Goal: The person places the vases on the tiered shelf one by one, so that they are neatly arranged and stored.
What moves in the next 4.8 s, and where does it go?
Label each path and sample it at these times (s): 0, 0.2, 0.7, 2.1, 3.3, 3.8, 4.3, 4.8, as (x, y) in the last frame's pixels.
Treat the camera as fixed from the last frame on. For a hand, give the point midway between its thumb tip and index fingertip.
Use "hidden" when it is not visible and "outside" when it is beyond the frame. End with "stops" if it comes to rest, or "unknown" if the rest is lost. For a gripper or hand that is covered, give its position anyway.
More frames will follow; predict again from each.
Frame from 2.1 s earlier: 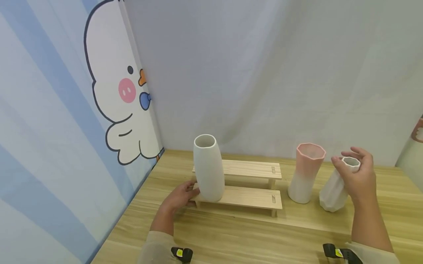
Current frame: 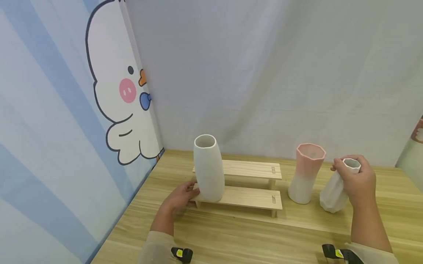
small white faceted vase: (338, 187) (338, 187) (340, 187) (346, 185) (325, 181) (314, 181) (304, 179) (297, 176)
right hand: (328, 160) (328, 160) (332, 159) (338, 155) (314, 154) (303, 155) (292, 151) (286, 149)

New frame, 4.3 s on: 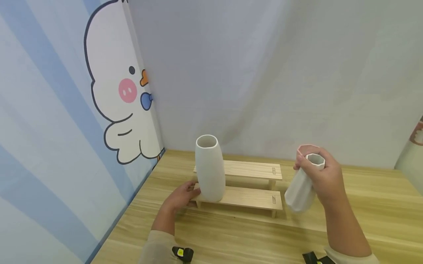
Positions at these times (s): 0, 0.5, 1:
small white faceted vase: (303, 185) (295, 181) (285, 178)
right hand: (291, 155) (284, 153) (276, 150)

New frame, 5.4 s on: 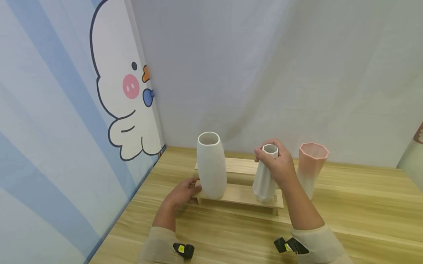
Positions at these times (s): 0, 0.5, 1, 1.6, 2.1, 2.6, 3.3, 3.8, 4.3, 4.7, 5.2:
pink and white gradient vase: (309, 171) (309, 171) (309, 171) (309, 171) (309, 171) (309, 171) (314, 169) (314, 168) (327, 158) (330, 156) (339, 151)
right hand: (254, 149) (257, 145) (280, 134) (317, 131) (309, 139) (306, 140) (299, 144) (299, 144) (303, 138) (305, 134) (308, 127)

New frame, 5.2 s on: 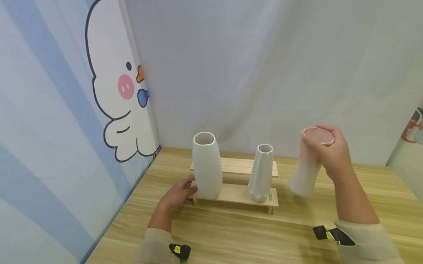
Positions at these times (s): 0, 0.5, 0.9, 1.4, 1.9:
pink and white gradient vase: (309, 163) (310, 150) (308, 142) (301, 129) (294, 120)
right hand: (303, 132) (304, 117) (302, 108) (295, 96) (288, 88)

